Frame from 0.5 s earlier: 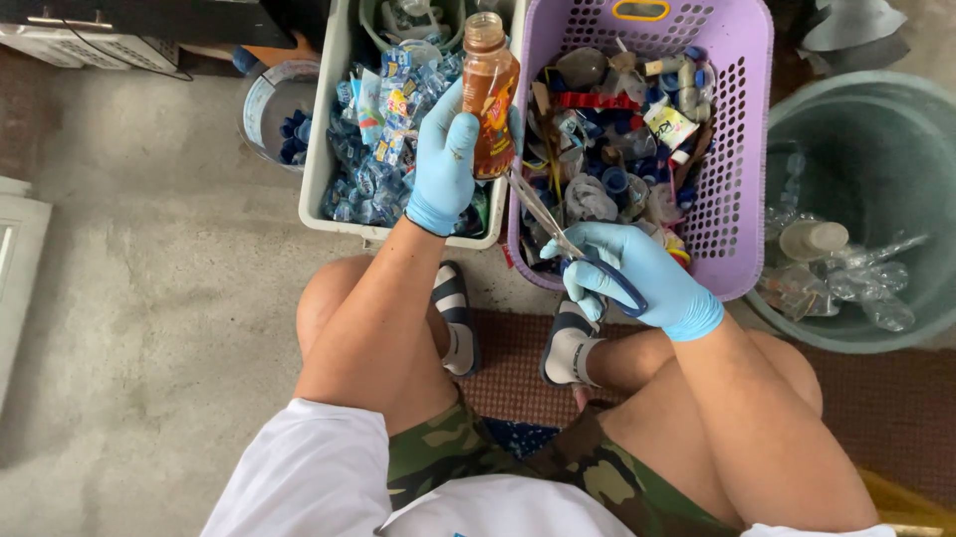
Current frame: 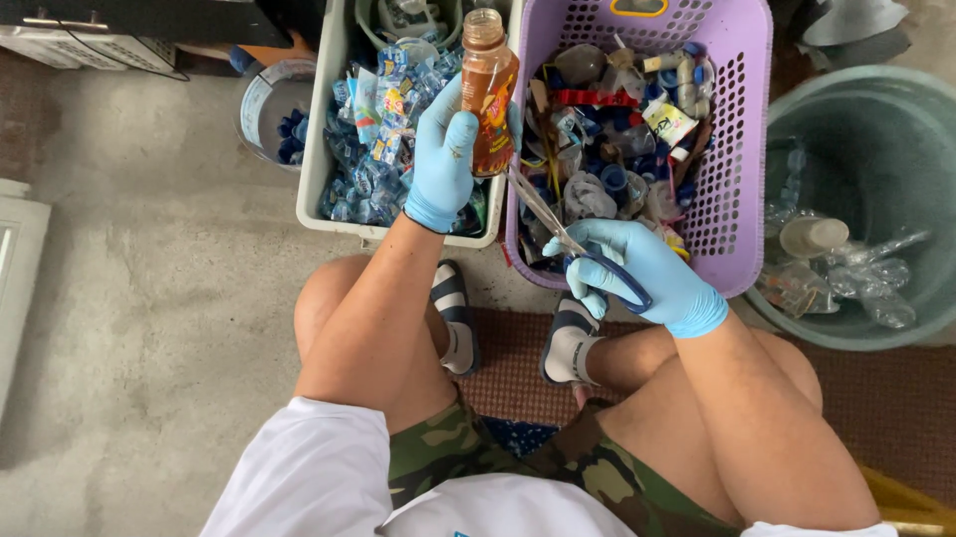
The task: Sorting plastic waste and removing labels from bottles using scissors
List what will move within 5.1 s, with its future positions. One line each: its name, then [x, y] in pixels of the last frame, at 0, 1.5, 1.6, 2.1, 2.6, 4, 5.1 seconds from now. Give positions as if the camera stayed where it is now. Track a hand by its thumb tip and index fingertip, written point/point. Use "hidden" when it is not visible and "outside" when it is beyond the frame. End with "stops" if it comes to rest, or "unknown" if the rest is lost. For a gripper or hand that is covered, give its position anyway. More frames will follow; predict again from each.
small plastic bottle with orange label: [488, 94] [471, 89] [472, 88] [444, 79] [461, 85] [575, 104] [597, 113]
scissors with dark blue handles: [577, 248] [550, 248] [551, 248] [552, 230] [519, 252] [524, 260] [524, 260]
left hand: [468, 119]/[500, 64] [451, 106]/[471, 61] [453, 107]/[471, 59] [418, 84]/[437, 55] [436, 89]/[450, 64] [542, 161]/[538, 123] [550, 165]/[555, 164]
right hand: [569, 264]/[553, 257] [537, 268]/[525, 255] [538, 268]/[528, 256] [542, 253]/[552, 224] [522, 271]/[539, 261] [577, 85]/[563, 71] [596, 94]/[590, 81]

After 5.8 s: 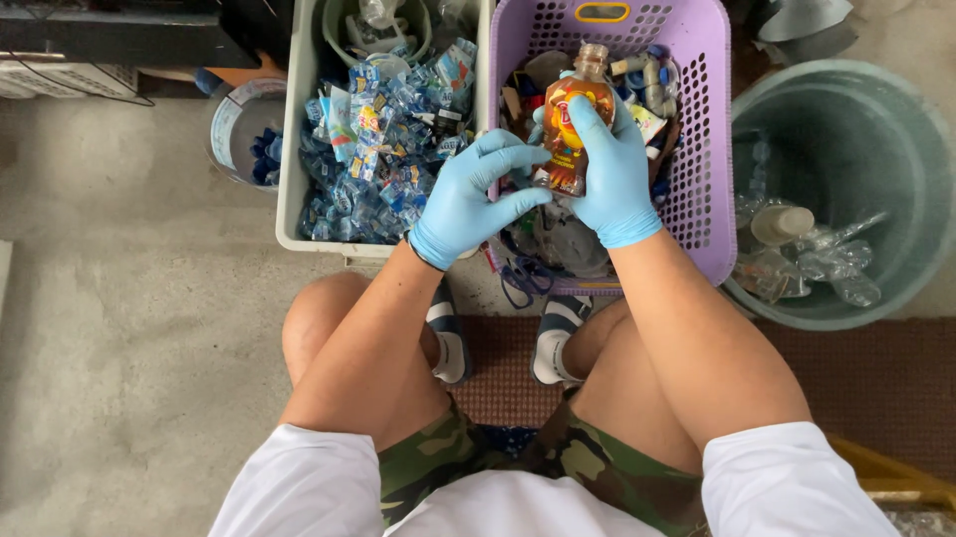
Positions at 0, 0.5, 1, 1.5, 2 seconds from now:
small plastic bottle with orange label: [575, 121] [571, 122] [559, 117] [548, 121] [544, 115]
left hand: [546, 190]/[547, 154] [516, 147]/[519, 154] [548, 170]/[530, 145] [523, 152]/[521, 145] [535, 161]/[524, 147]
right hand: [576, 101]/[566, 84] [569, 109]/[565, 80] [544, 128]/[560, 104] [541, 137]/[532, 106] [542, 141]/[530, 105]

